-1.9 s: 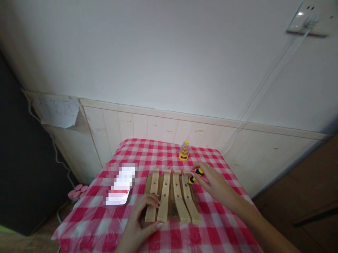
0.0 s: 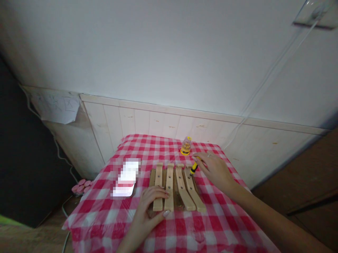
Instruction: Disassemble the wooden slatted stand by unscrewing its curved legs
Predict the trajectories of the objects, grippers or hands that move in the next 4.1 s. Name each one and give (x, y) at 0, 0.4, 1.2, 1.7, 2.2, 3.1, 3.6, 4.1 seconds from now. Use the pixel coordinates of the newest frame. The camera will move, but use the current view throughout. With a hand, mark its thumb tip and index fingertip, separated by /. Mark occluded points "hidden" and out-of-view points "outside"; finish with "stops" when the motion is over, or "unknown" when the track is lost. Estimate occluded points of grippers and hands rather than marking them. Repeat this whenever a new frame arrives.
right hand: (194, 157)/(191, 159) (202, 165)/(192, 165) (193, 162)/(191, 165) (195, 161)/(194, 161) (199, 157)/(200, 161) (194, 160)/(194, 162) (198, 162)/(196, 164) (195, 163)/(191, 162)

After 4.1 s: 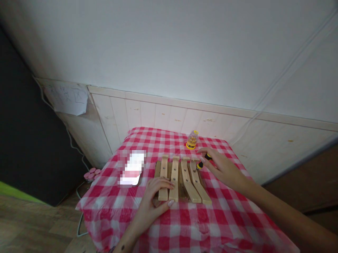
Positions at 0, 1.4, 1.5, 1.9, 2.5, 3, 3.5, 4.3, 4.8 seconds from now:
right hand: (202, 157)/(198, 155) (205, 155)/(201, 157) (203, 156)/(205, 161) (207, 156)/(199, 149) (204, 151)/(196, 152) (212, 160)/(201, 152) (206, 161)/(206, 166) (207, 161)/(206, 163) (208, 156)/(202, 149)

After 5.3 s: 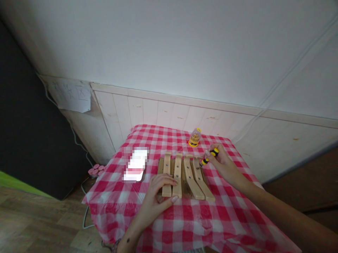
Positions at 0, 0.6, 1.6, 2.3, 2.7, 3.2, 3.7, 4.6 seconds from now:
yellow and black screwdriver: (209, 157) (209, 159) (209, 159) (210, 158) (210, 158) (212, 160) (209, 159) (213, 170)
right hand: (206, 151)/(209, 152) (212, 157)/(207, 158) (210, 156)/(206, 154) (214, 156)/(211, 153) (211, 154)/(209, 150) (211, 157)/(206, 153) (210, 156)/(206, 151) (217, 166)/(213, 165)

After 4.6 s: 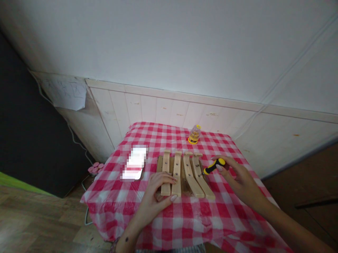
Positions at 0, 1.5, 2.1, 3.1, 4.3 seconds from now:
yellow and black screwdriver: (213, 167) (209, 166) (209, 166) (209, 166) (206, 164)
right hand: (217, 163)/(213, 163) (212, 162)/(207, 163) (208, 159)/(205, 160) (208, 161)/(205, 161) (200, 157)/(202, 161)

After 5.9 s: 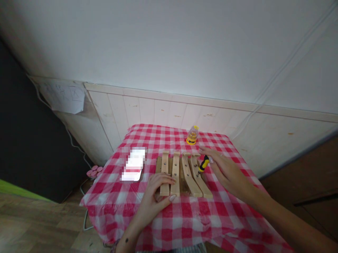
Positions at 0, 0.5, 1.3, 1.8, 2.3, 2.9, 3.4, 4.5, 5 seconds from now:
right hand: (210, 159)/(198, 151) (206, 158)/(196, 144) (208, 162)/(200, 156) (204, 157)/(197, 155) (202, 162)/(199, 160) (207, 158)/(201, 153) (206, 158)/(195, 154) (207, 159)/(197, 150) (208, 160)/(200, 155)

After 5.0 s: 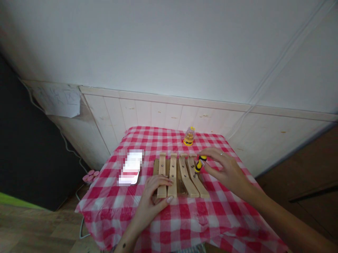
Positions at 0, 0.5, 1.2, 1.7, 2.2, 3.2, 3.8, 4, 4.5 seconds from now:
right hand: (203, 160)/(196, 156) (198, 157)/(198, 158) (203, 161)/(196, 157) (204, 160)/(193, 151) (202, 157)/(192, 154) (198, 156)/(195, 155) (200, 159)/(197, 158) (203, 159)/(192, 151) (205, 156)/(197, 145)

